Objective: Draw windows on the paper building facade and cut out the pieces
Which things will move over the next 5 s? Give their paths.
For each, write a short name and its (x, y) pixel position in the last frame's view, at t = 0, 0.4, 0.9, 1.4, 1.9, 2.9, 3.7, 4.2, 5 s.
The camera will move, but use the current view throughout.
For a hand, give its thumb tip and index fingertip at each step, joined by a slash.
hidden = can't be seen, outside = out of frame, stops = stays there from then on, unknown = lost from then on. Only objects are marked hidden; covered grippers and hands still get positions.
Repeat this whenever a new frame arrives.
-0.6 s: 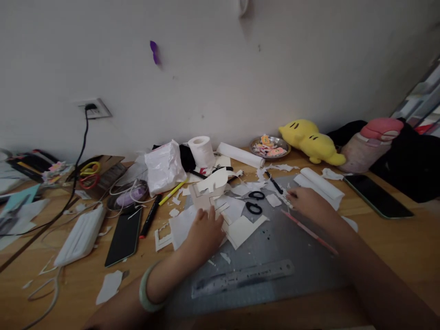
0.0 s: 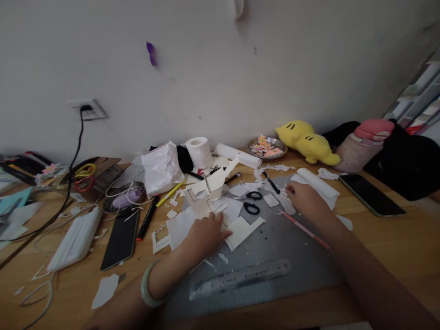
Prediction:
cream paper building facade: (208, 208) (207, 208) (225, 211) (219, 211) (214, 210) (217, 213) stops
small white paper scrap: (286, 200) (279, 196) (273, 192) (242, 215) (240, 211) (244, 226) (243, 219) (243, 220) (246, 215)
left hand: (229, 231)/(221, 217) (230, 233)/(222, 219) (246, 233)/(243, 232) (239, 214)/(243, 210) (233, 207)/(235, 212) (241, 218)/(234, 232) (240, 214)/(237, 223) (237, 209)/(235, 220) (239, 213)/(235, 220)

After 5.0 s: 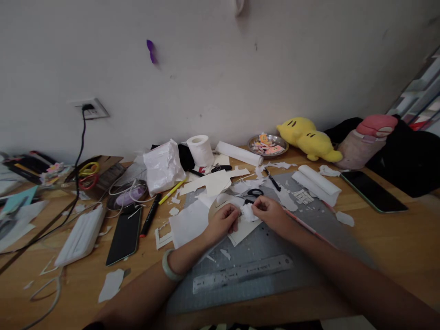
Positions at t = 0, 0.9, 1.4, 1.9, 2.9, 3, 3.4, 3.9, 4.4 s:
small white paper scrap: (247, 212) (245, 216) (245, 220) (245, 217) (257, 204) (254, 208) (247, 214) stops
left hand: (241, 210)/(236, 217) (237, 207)/(240, 211) (241, 210)/(239, 214) (238, 206)/(238, 212) (245, 220)/(246, 216) (245, 219)/(247, 217) (244, 214)/(242, 221) stops
right hand: (252, 207)/(255, 211) (250, 213)/(253, 215) (249, 217)/(251, 220) (250, 215)/(252, 217) (261, 201)/(263, 204) (258, 204)/(260, 207) (252, 210)/(254, 214) (249, 208)/(251, 211) (249, 209)/(249, 210)

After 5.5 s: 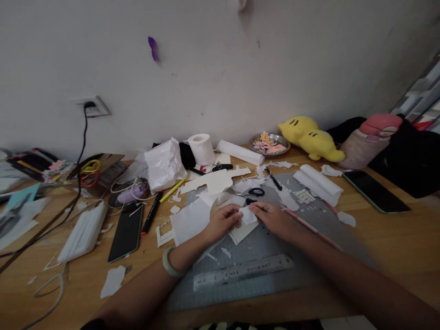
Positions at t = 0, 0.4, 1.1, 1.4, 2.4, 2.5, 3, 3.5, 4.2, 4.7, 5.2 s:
small white paper scrap: (247, 214) (244, 212) (242, 211) (243, 211) (244, 213) (244, 214) (244, 214) (241, 210) stops
small paper window cutout: hidden hidden hidden hidden hidden hidden hidden hidden (250, 211) (264, 199) (270, 198)
left hand: (244, 213)/(243, 215) (242, 210)/(242, 212) (243, 211)/(242, 212) (243, 211)/(240, 209) (245, 217)/(243, 212) (245, 218)/(243, 214) (245, 213)/(242, 214) (238, 205)/(235, 209) (241, 207)/(236, 210) (236, 204)/(234, 208) (237, 205)/(234, 209)
right hand: (249, 207)/(246, 214) (247, 211)/(244, 212) (248, 215)/(248, 218) (248, 214)/(247, 217) (244, 218)/(244, 211) (244, 220)/(243, 212) (245, 216)/(245, 212) (248, 212)/(248, 211) (247, 217)/(246, 205) (261, 199)/(259, 198) (271, 201)/(260, 196)

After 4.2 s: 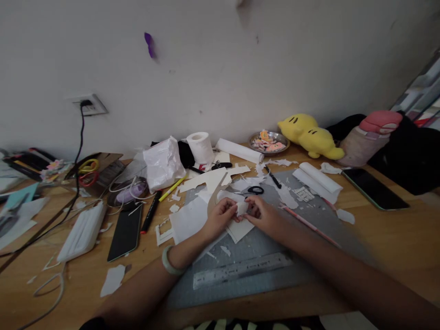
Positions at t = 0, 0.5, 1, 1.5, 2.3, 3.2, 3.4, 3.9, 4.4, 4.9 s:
small paper window cutout: (250, 209) (264, 197) (270, 196) (275, 195) stops
left hand: (240, 205)/(235, 209) (235, 202)/(233, 207) (236, 203)/(233, 207) (241, 209)/(236, 211) (240, 217)/(246, 212) (240, 209)/(241, 211) stops
right hand: (246, 215)/(245, 203) (260, 198)/(258, 196) (270, 199)/(259, 194) (248, 216)/(243, 204) (250, 217)/(241, 206) (248, 210)/(246, 218) (248, 209)/(251, 218) (251, 205)/(255, 217) (249, 208)/(250, 217) (246, 211)/(244, 215)

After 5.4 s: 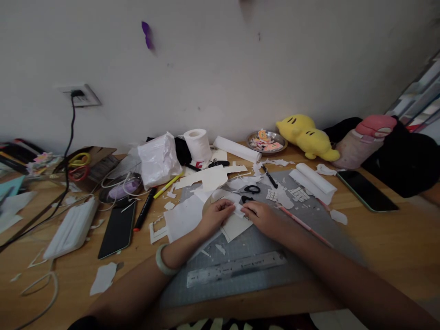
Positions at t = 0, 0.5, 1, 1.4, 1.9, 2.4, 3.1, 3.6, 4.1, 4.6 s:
small white paper scrap: (239, 209) (240, 212) (241, 216) (239, 214) (238, 221) (282, 194) (281, 192) hidden hidden hidden
pink pen: (305, 225) (305, 225) (305, 225) (305, 225) (305, 225) (305, 225) (305, 225) (301, 222) (293, 216) (271, 212)
left hand: (237, 206)/(235, 210) (238, 207)/(236, 205) (241, 212)/(237, 215) (239, 210)/(237, 213) (239, 212)/(238, 215) (240, 215)/(239, 216) (243, 235)/(243, 213) (239, 243)/(245, 222) (214, 190)/(215, 186) (214, 192)/(209, 179)
right hand: (242, 209)/(240, 213) (241, 210)/(242, 217) (240, 211)/(243, 216) (241, 212)/(242, 216) (239, 215)/(242, 221) (287, 188)/(285, 192) (248, 212)/(248, 211) (272, 200)/(279, 202) (281, 199)/(279, 200) (255, 181)/(254, 185)

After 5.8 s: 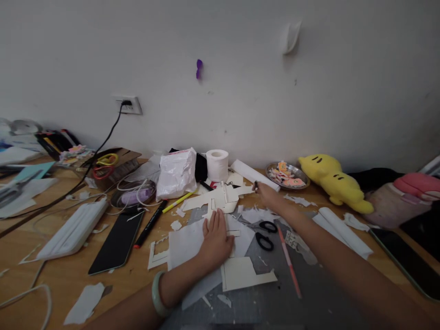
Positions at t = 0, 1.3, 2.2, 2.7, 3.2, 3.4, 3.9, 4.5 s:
black pen: (255, 187) (245, 211) (244, 213) (243, 214) (242, 215) (242, 215) (245, 210) (244, 211)
left hand: (229, 238)/(223, 211) (234, 223)/(230, 226) (236, 228)/(239, 228) (234, 228)/(235, 232) (205, 198)/(207, 197) (196, 198)/(199, 188) (243, 228)/(240, 236) (240, 224)/(242, 230)
right hand: (256, 191)/(250, 188) (235, 214)/(239, 214) (238, 216)/(241, 217) (237, 215)/(240, 217) (237, 215)/(238, 217) (237, 214)/(238, 217) (238, 215)/(239, 217) (243, 210)/(239, 207)

